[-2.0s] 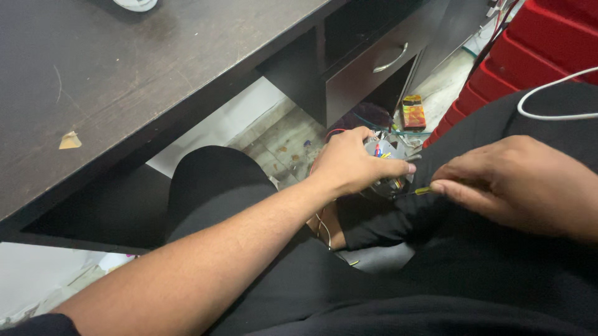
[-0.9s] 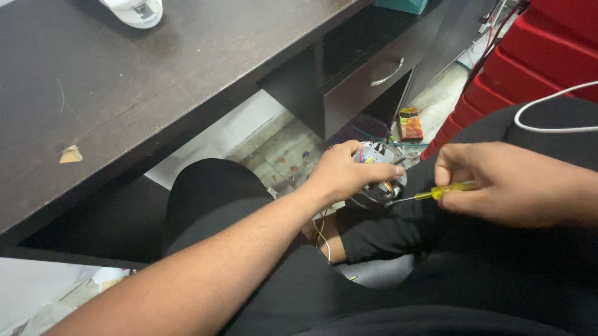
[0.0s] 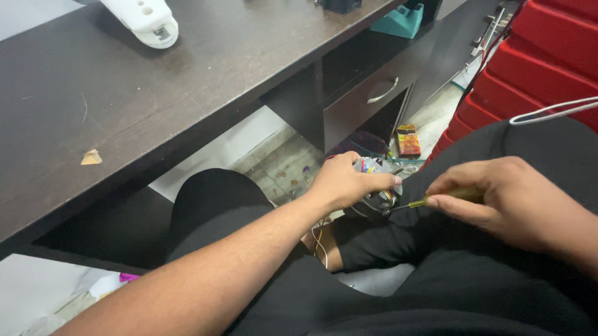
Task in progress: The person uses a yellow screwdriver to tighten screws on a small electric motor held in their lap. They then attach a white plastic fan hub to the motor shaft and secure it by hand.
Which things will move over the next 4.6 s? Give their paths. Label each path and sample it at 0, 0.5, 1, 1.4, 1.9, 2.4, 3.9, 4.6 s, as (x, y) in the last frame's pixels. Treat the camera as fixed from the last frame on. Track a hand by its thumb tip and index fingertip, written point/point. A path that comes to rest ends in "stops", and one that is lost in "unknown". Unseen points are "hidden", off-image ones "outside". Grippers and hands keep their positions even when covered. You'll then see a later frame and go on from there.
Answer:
small electric motor with wires: (374, 189) (372, 187) (370, 187) (369, 188) (368, 188) (369, 191) (361, 189) (379, 191)
yellow screwdriver: (439, 199) (441, 197) (437, 195) (439, 194) (437, 193) (407, 206) (417, 196) (464, 167)
left hand: (395, 183)/(368, 178) (392, 181)/(370, 180) (390, 180)/(376, 183) (390, 181)/(368, 180) (388, 177)/(361, 176) (394, 180)/(372, 180) (381, 166)/(361, 177) (394, 182)/(388, 172)
right hand: (425, 205)/(427, 196) (432, 210)/(439, 200) (420, 206)/(432, 190) (426, 205)/(433, 200) (411, 203)/(420, 198) (415, 217)/(411, 203) (426, 188)/(425, 196) (455, 176)/(462, 165)

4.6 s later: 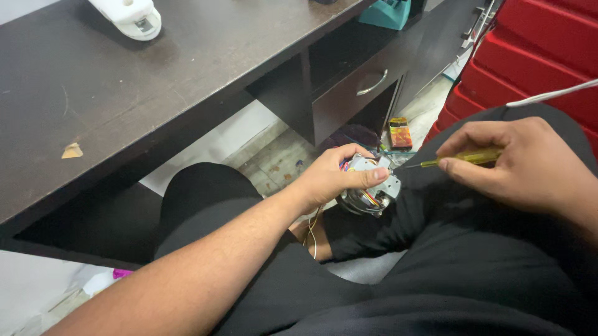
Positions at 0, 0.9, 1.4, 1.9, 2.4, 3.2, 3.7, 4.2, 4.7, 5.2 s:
small electric motor with wires: (368, 185) (377, 192) (388, 192) (386, 193) (386, 191) (386, 188) (375, 187) stops
yellow screwdriver: (452, 160) (449, 180) (451, 149) (438, 162) (439, 163) (439, 167) (450, 170) (452, 176) stops
left hand: (382, 175)/(378, 166) (398, 197)/(380, 175) (412, 214)/(384, 175) (412, 212)/(387, 183) (412, 212)/(387, 180) (415, 211)/(385, 173) (390, 195)/(379, 174) (393, 195)/(380, 172) stops
right hand: (443, 168)/(450, 158) (435, 186)/(440, 178) (458, 139)/(473, 146) (428, 168)/(440, 160) (424, 175)/(433, 163) (428, 172)/(429, 171) (452, 177)/(458, 172) (437, 187)/(446, 177) (435, 183)/(446, 178) (437, 175)/(447, 172)

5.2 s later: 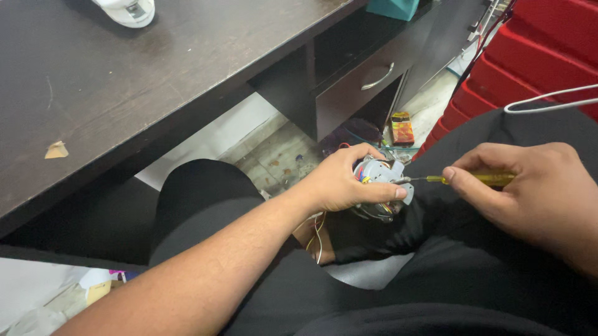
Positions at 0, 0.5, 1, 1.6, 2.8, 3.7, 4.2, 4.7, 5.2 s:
small electric motor with wires: (380, 187) (379, 187) (380, 189) (382, 188) (369, 174) (373, 132) (363, 139) (354, 146) (357, 142)
yellow screwdriver: (462, 179) (461, 181) (461, 183) (458, 178) (460, 157) (394, 140) (379, 108) (385, 176) (388, 171)
left hand: (400, 199)/(385, 170) (400, 199)/(384, 172) (398, 200)/(384, 170) (399, 200)/(383, 168) (384, 152)/(379, 161) (385, 155)/(363, 115) (359, 130)/(340, 148) (337, 105)/(358, 131) (327, 109)/(353, 126)
right hand: (444, 176)/(454, 173) (443, 181)/(455, 177) (443, 182)/(454, 179) (450, 186)/(454, 168) (447, 157)/(449, 154) (366, 162)/(376, 131) (355, 171)/(359, 143) (367, 159)/(354, 162) (381, 148)/(368, 164)

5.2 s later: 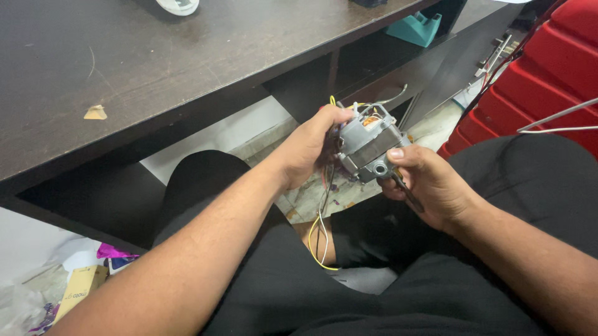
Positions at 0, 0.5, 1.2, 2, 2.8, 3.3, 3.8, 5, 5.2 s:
small electric motor with wires: (369, 144) (371, 144) (360, 148) (353, 166) (360, 179) (365, 184) (366, 184) (368, 183) (350, 175)
yellow screwdriver: (396, 174) (401, 174) (393, 176) (418, 126) (422, 133) (451, 183) (434, 200) (437, 198) (473, 101)
left hand: (344, 111)/(366, 130) (358, 139)/(375, 143) (363, 139)/(374, 143) (367, 185)/(351, 152) (369, 206)/(354, 163) (369, 216)/(363, 170) (369, 215)/(362, 163) (367, 215)/(363, 164) (356, 204)/(343, 157)
right hand: (393, 151)/(377, 166) (403, 147)/(378, 158) (385, 143)/(364, 167) (412, 135)/(410, 111) (412, 128)/(407, 128) (440, 186)/(440, 180) (426, 211)/(426, 195) (432, 198)/(424, 186) (464, 133)/(443, 119)

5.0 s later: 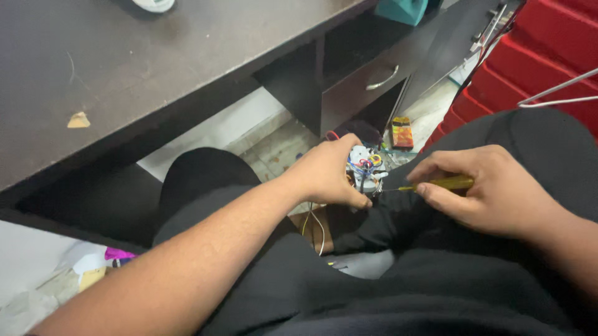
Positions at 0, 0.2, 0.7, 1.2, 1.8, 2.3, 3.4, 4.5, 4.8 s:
small electric motor with wires: (364, 173) (345, 166) (254, 132) (238, 121) (257, 127) (340, 165) (355, 180) stops
yellow screwdriver: (434, 185) (467, 83) (505, 106) (510, 88) (528, 21) (445, 111) (428, 174) (426, 188) (424, 185)
left hand: (364, 206)/(358, 154) (352, 195)/(338, 148) (274, 152)/(258, 133) (245, 103)/(222, 92) (276, 130)/(264, 125) (359, 190)/(337, 148) (359, 211)/(353, 162) stops
right hand: (428, 186)/(420, 174) (459, 117)/(437, 103) (480, 120)/(483, 118) (581, 64)/(524, 53) outside/(513, 5) (438, 112)/(416, 108) (411, 191)/(433, 177) (410, 194)/(423, 182) (411, 192)/(421, 180)

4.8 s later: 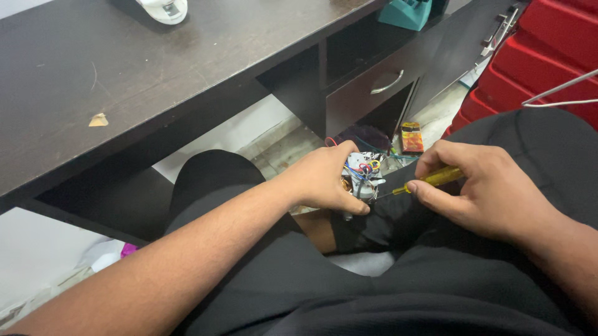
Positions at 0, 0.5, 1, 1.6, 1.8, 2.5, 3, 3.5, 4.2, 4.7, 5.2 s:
small electric motor with wires: (362, 179) (362, 180) (362, 181) (363, 180) (363, 182) (366, 186) (338, 148) (336, 169) (343, 172) (361, 171) (399, 175)
yellow screwdriver: (425, 182) (426, 182) (425, 183) (425, 187) (425, 189) (426, 194) (468, 118) (410, 151) (401, 170) (409, 199) (408, 126)
left hand: (363, 212)/(356, 164) (363, 213)/(355, 165) (364, 215)/(355, 164) (364, 215)/(355, 162) (364, 216)/(356, 160) (362, 220)/(359, 162) (361, 161)/(347, 139) (299, 134)/(353, 149) (319, 139)/(346, 151) (358, 163)/(362, 149) (381, 209)/(357, 142)
right hand: (412, 189)/(422, 177) (410, 187)/(422, 176) (411, 188)/(423, 175) (406, 189)/(424, 189) (406, 196)/(421, 190) (405, 187)/(429, 211) (457, 140)/(440, 122) (393, 207)/(388, 162) (381, 198)/(391, 190) (383, 209)/(367, 207) (375, 214)/(392, 156)

